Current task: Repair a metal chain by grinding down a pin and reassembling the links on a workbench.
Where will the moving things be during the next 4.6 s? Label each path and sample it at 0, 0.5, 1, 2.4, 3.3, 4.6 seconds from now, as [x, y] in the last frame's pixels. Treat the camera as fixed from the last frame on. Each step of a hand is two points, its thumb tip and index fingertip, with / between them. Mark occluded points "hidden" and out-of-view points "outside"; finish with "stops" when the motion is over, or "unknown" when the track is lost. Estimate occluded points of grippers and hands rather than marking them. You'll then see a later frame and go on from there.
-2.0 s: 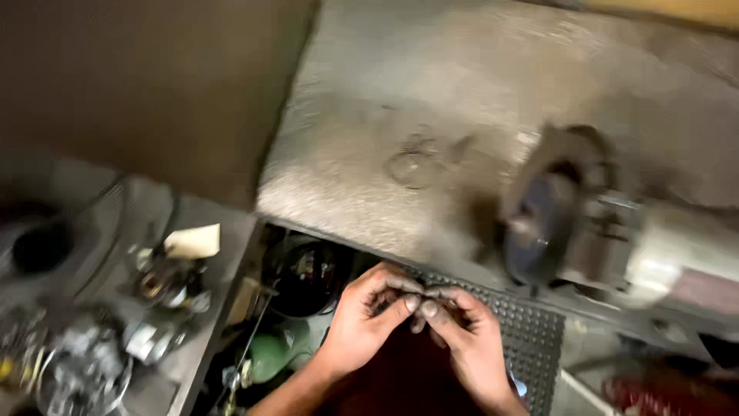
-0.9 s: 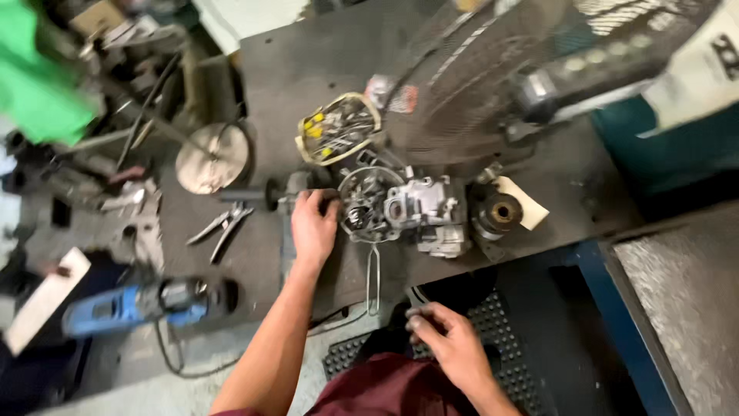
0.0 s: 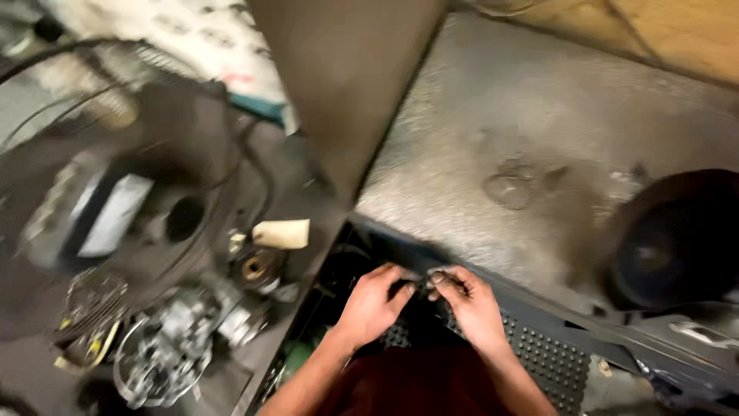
small dark metal ring: hidden hidden hidden hidden [575, 219] [642, 345]
left hand: [412, 286]/[411, 282] [489, 188]/[481, 175] [499, 168]/[490, 167] [489, 172]/[491, 163] [578, 216]/[576, 216] [634, 339]/[634, 338]
right hand: [434, 278]/[429, 277] [519, 267]/[514, 271] [527, 248]/[520, 249] [514, 240]/[507, 238] [565, 245]/[565, 235] [665, 358]/[656, 365]

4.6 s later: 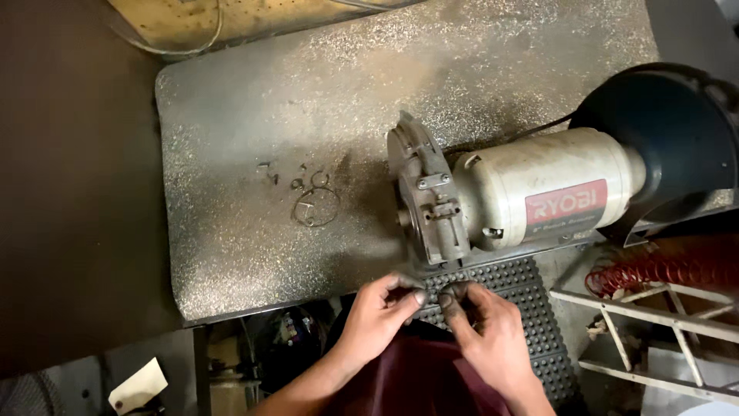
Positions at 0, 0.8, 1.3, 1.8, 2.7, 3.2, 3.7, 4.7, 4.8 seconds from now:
small dark metal ring: [431, 297] [434, 289] [433, 278] [434, 280] [438, 286] [438, 283] [428, 297] [438, 282] [437, 277]
left hand: [422, 296]/[425, 293] [430, 294]/[431, 288] [428, 277]/[431, 275] [430, 280]/[426, 282] [424, 287]/[423, 281] [429, 296]/[435, 289] [422, 296]/[420, 295] [432, 282]/[428, 283] [433, 280]/[434, 278]
right hand: [446, 300]/[449, 307] [446, 294]/[448, 301] [443, 279]/[447, 285] [447, 280]/[449, 277] [452, 283]/[448, 305] [449, 279]/[454, 289] [438, 297]/[439, 295] [444, 296]/[450, 290] [445, 286]/[460, 301]

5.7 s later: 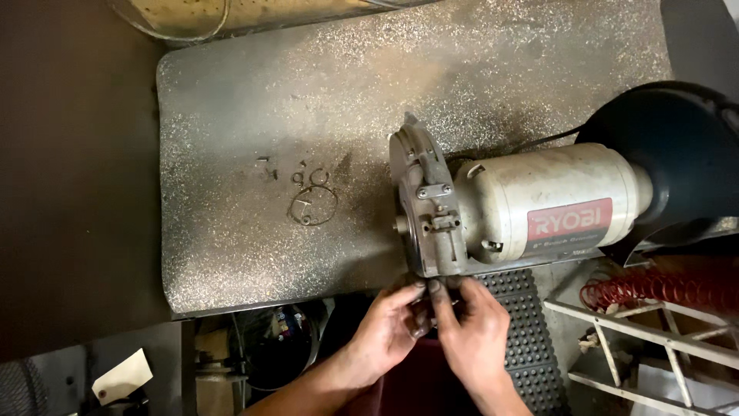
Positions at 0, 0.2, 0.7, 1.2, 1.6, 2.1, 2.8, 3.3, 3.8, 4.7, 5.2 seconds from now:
small dark metal ring: [427, 283] [426, 297] [427, 285] [421, 294] [346, 268] [219, 230] hidden hidden [255, 234] stops
small metal washer: [306, 218] [306, 218] [306, 218] [306, 218] [306, 218] hidden hidden [284, 229] [350, 275] [417, 286] [422, 286]
left hand: [422, 286]/[424, 282] [422, 300]/[423, 301] [422, 289]/[426, 283] [414, 292]/[413, 289] [337, 279]/[337, 272] [232, 240]/[219, 238] [297, 191]/[297, 178] [280, 231]/[283, 229] [343, 276]/[346, 277] [413, 284]/[408, 289] [415, 288]/[412, 289]
right hand: [437, 286]/[442, 295] [436, 302]/[438, 308] [436, 287]/[453, 316] [430, 301]/[442, 317] [362, 296]/[365, 300] [300, 219]/[309, 214] [317, 211]/[333, 198] [283, 238]/[286, 233] [347, 285]/[355, 292] [423, 291]/[432, 308] [429, 288]/[434, 306]

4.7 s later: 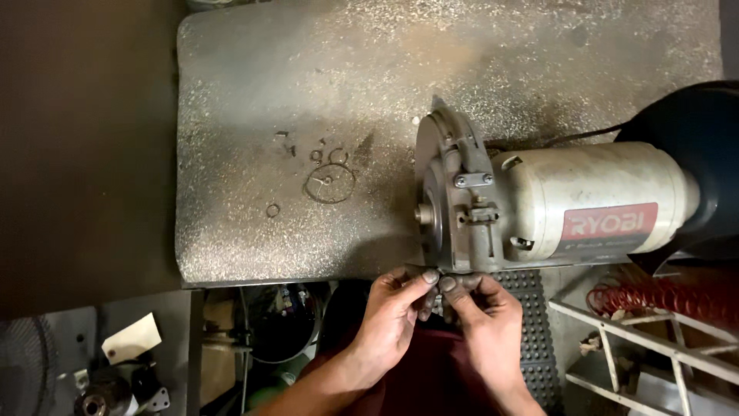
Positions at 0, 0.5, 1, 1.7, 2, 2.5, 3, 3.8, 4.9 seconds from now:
right hand: [446, 282]/[454, 300] [452, 279]/[456, 298] [456, 284]/[455, 307] [454, 282]/[452, 293] [449, 282]/[448, 294] [448, 287]/[446, 276] [452, 288]/[453, 279] [446, 283]/[448, 279] [454, 281]/[447, 298]

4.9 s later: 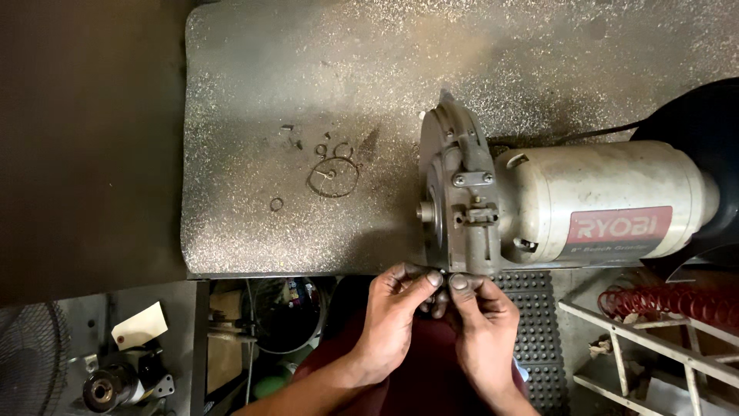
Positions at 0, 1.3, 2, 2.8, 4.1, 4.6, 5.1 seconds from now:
right hand: [456, 281]/[448, 299] [451, 285]/[444, 301] [450, 274]/[444, 298] [453, 280]/[451, 296] [462, 277]/[458, 285] [460, 277]/[457, 288] [463, 284]/[459, 296]

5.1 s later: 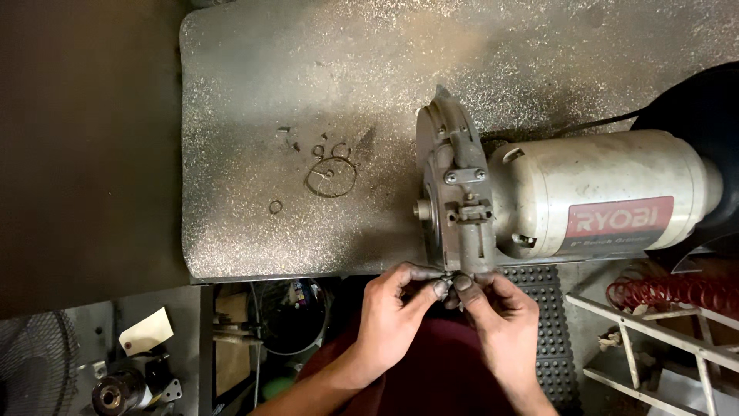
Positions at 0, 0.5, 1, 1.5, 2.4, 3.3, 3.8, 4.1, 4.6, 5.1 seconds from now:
left hand: [442, 284]/[439, 279] [442, 274]/[440, 274] [440, 271]/[439, 276] [440, 281]/[442, 278] [435, 268]/[437, 272] [438, 275]/[432, 282] [437, 268]/[433, 279] [440, 277]/[437, 281] [440, 282]/[437, 282] [439, 267]/[432, 282]
right hand: [461, 281]/[457, 293] [462, 271]/[463, 287] [458, 273]/[457, 270] [459, 288]/[452, 292] [451, 274]/[450, 287] [456, 278]/[449, 296] [451, 275]/[451, 293] [460, 282]/[461, 295] [460, 285]/[457, 293] [450, 272]/[447, 295]

